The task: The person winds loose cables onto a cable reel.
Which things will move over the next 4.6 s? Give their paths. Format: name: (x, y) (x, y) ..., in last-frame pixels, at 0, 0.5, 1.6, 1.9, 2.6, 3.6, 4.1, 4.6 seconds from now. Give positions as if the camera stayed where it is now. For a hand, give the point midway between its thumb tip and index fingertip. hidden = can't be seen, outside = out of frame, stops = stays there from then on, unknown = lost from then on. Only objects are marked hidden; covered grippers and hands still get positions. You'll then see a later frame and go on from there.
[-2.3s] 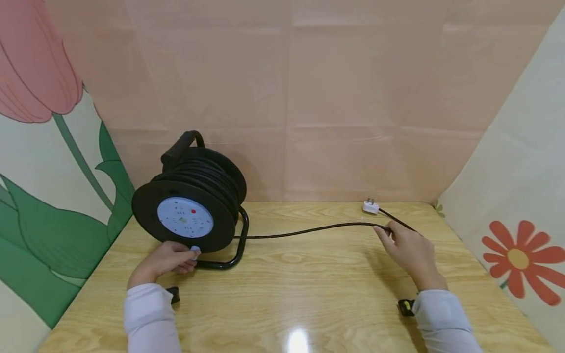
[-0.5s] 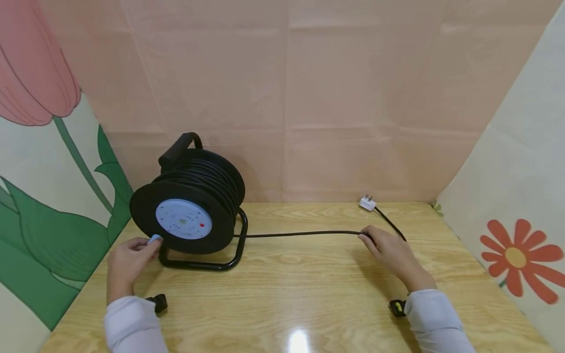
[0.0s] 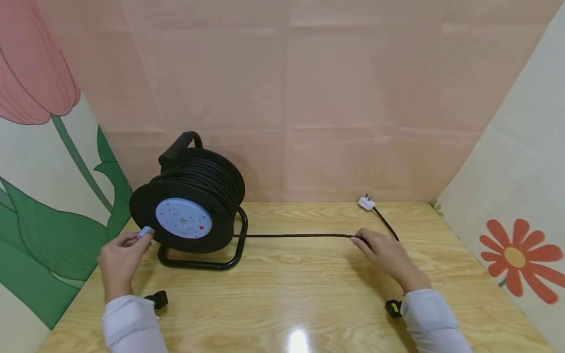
black cable with white plug: (340, 235) (335, 239) (325, 241) (319, 241) (309, 235) (298, 235) (293, 237) (293, 240)
left hand: (163, 233) (158, 228) (149, 211) (149, 206) (156, 195) (179, 191) (193, 192) (198, 194)
right hand: (367, 242) (360, 245) (348, 248) (340, 246) (326, 241) (305, 240) (298, 241) (308, 245)

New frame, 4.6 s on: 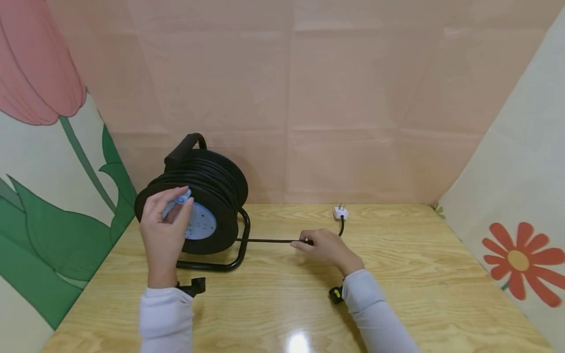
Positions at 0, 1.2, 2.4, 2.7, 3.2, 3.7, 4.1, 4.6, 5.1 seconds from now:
black cable with white plug: (296, 241) (318, 245) (323, 248) (323, 244) (318, 254) (315, 245) (311, 242) (306, 242) (298, 241)
left hand: (203, 194) (201, 197) (198, 197) (200, 196) (210, 197) (226, 204) (232, 208) (238, 216) (244, 232)
right hand: (311, 247) (379, 253) (406, 252) (403, 243) (395, 248) (387, 243) (382, 237) (374, 239) (358, 238)

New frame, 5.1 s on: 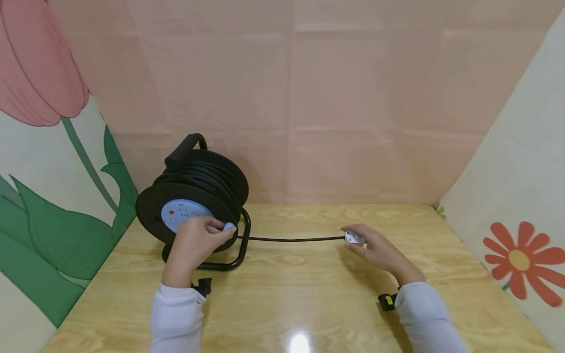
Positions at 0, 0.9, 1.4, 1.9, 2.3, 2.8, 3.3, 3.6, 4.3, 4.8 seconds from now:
black cable with white plug: (298, 240) (283, 232) (276, 232) (271, 237) (265, 239) (262, 241) (256, 247) (251, 247) (251, 246) (243, 234)
left hand: (244, 231) (238, 253) (230, 258) (218, 257) (205, 257) (197, 253) (187, 249) (183, 247) (179, 245) (171, 238)
right hand: (358, 237) (327, 229) (313, 231) (301, 237) (289, 239) (282, 242) (272, 248) (272, 248) (320, 237) (355, 237)

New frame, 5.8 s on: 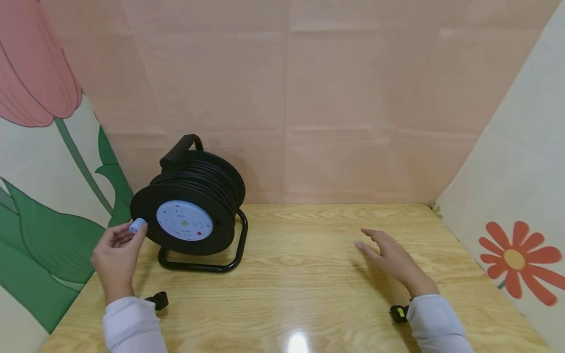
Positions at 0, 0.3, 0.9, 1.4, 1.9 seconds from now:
left hand: (154, 225) (153, 222) (151, 215) (151, 213) unknown

